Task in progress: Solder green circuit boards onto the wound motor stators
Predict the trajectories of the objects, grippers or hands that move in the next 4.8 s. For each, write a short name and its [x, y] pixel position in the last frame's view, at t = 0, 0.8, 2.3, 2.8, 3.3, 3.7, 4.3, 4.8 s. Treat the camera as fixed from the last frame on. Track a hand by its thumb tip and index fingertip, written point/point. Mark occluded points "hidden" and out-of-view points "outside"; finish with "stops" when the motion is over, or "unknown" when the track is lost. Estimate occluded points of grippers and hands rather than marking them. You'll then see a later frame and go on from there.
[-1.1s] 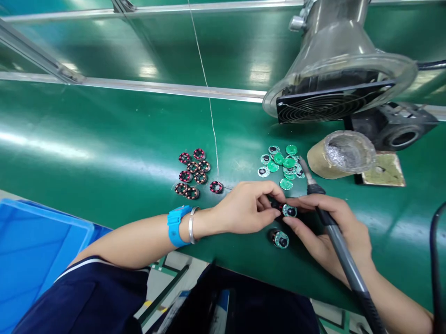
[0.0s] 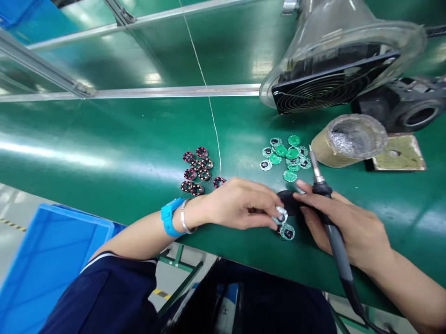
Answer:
soldering iron: [333, 232] [321, 209] [337, 222] [347, 218] [334, 230] [334, 231] [336, 232] [339, 229]
solder wire: [214, 125] [214, 125] [214, 125] [214, 125] [214, 125] [224, 126] stops
stator with green circuit board attached: [280, 216] [276, 231] stops
red and black wound stator: [220, 183] [220, 183] [290, 203] [289, 201] [287, 203] [288, 207] [289, 205] [288, 203]
round green circuit board: [290, 175] [290, 174] [299, 196] [303, 197] [289, 203] [288, 207] [290, 204] [289, 202]
left hand: [278, 226]/[276, 221] [217, 190]/[220, 181] [286, 205]/[294, 205] [276, 198]/[285, 192] [288, 214]/[282, 201] [283, 208]/[285, 206] [278, 201]/[284, 206] [283, 203]/[283, 203]
right hand: [307, 210]/[298, 195] [312, 187]/[293, 185] [311, 208]/[302, 194] [311, 205]/[306, 192] [299, 210]/[288, 195] [297, 211]/[288, 195] [301, 209]/[288, 195] [300, 207]/[291, 192]

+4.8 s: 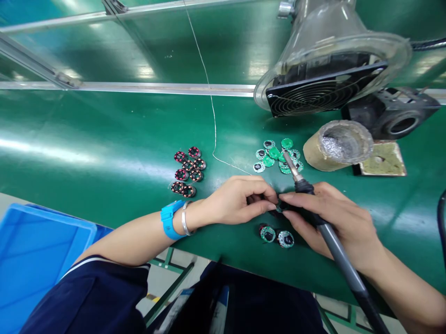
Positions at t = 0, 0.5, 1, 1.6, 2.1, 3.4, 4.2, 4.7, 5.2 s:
soldering iron: [328, 234] [314, 234] [335, 247] [369, 280] [359, 278] [357, 277] [367, 277] [329, 231] [325, 233]
left hand: [275, 207]/[275, 206] [270, 206]/[272, 207] [270, 206]/[270, 207] [271, 210]/[272, 208] [270, 211]/[271, 207] [268, 210]/[271, 207] [268, 209]/[271, 207] [272, 212]/[272, 209] [269, 211]/[270, 215]
right hand: [291, 211]/[282, 196] [288, 212]/[280, 200] [303, 215]/[292, 206] [353, 265]/[344, 252] [327, 256]/[324, 246] [328, 258]/[322, 246] [348, 257]/[340, 249] [294, 208]/[288, 197] [293, 207]/[287, 198]

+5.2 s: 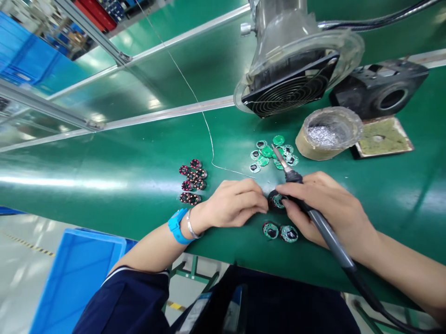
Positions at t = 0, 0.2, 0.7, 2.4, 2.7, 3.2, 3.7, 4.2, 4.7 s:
soldering iron: [319, 221] [319, 221] [315, 230] hidden [362, 208] [329, 223] [322, 226] [315, 234] [341, 237]
left hand: [265, 207]/[267, 210] [272, 208]/[273, 206] [274, 208]/[270, 208] [266, 207]/[267, 209] [266, 208]/[266, 206] [282, 211]/[284, 198] [273, 207]/[269, 207] stops

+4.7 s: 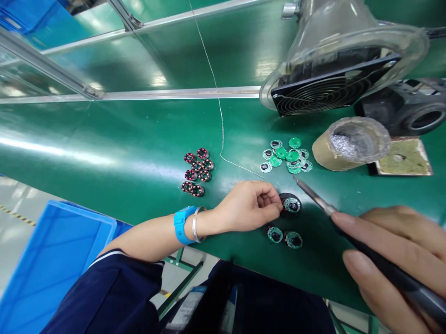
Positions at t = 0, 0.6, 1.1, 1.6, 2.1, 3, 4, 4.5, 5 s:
soldering iron: [373, 258] [360, 263] [370, 264] [412, 221] [333, 236] [330, 233] [332, 244] [330, 241] [328, 239]
red and black wound stator: [291, 206] [291, 206] [291, 206] [291, 206] [292, 207] [290, 207] [270, 233] stops
round green circuit board: [292, 204] [292, 204] [292, 204] [292, 204] [293, 206] [290, 207] [270, 231] stops
copper and black wound stator: [204, 175] [204, 175] [204, 175] [204, 175] [204, 175] [204, 175] [204, 175] [198, 177] [220, 184]
copper and black wound stator: [208, 165] [208, 165] [208, 165] [208, 165] [208, 165] [208, 165] [208, 165] [206, 166] [219, 167]
left hand: [279, 209]/[277, 210] [278, 211]/[279, 211] [278, 210]/[278, 211] [278, 210]/[278, 211] [281, 211]/[280, 208] [283, 210]/[291, 203] [266, 239]/[271, 233] [201, 181]/[202, 170] [226, 194]/[219, 180]
right hand: [348, 242]/[337, 216] [343, 244]/[322, 236] [350, 258]/[337, 243] [368, 206]/[378, 183] [297, 214]/[298, 202] [295, 214]/[296, 199] [302, 217]/[297, 202] unknown

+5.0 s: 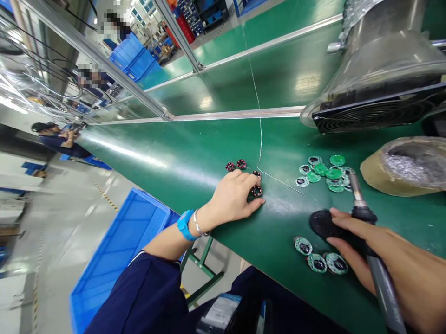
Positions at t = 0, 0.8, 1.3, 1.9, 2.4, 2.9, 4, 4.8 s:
soldering iron: [378, 267] [384, 263] [386, 261] [376, 263] [384, 263] [411, 275] [376, 266] [386, 275]
copper and black wound stator: [256, 191] [330, 227] [330, 224] [328, 226] [329, 225] [337, 222] [327, 226] [328, 227]
round green circuit board: [302, 182] [302, 182] [302, 182] [302, 182] [301, 180] [334, 214] [327, 225] [328, 226]
left hand: [261, 201]/[255, 187] [321, 221]/[340, 230] [306, 212]/[310, 222] [329, 232]/[309, 236] [306, 186]/[303, 177] [341, 218]/[323, 207] [312, 218]/[317, 225] [321, 221]/[319, 222]
right hand: [340, 243]/[333, 217] [345, 235]/[350, 212] [345, 238]/[348, 215] [339, 234]/[333, 220] [336, 235]/[338, 218] [334, 230]/[356, 223] [339, 238]/[331, 223] [344, 240]/[334, 222]

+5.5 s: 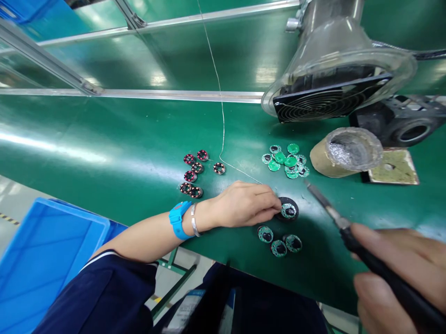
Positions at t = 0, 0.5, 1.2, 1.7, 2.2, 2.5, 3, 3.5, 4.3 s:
soldering iron: [376, 264] [366, 276] [352, 278] [350, 276] [363, 266] [327, 242] [330, 244] [325, 251] [358, 257]
right hand: [351, 267]/[352, 235] [344, 270]/[337, 248] [325, 263]/[314, 243] [331, 265]/[320, 249] [338, 258]/[331, 234] [298, 216]/[287, 206] [297, 216]/[292, 204] [298, 220]/[287, 209] [339, 244]/[325, 238]

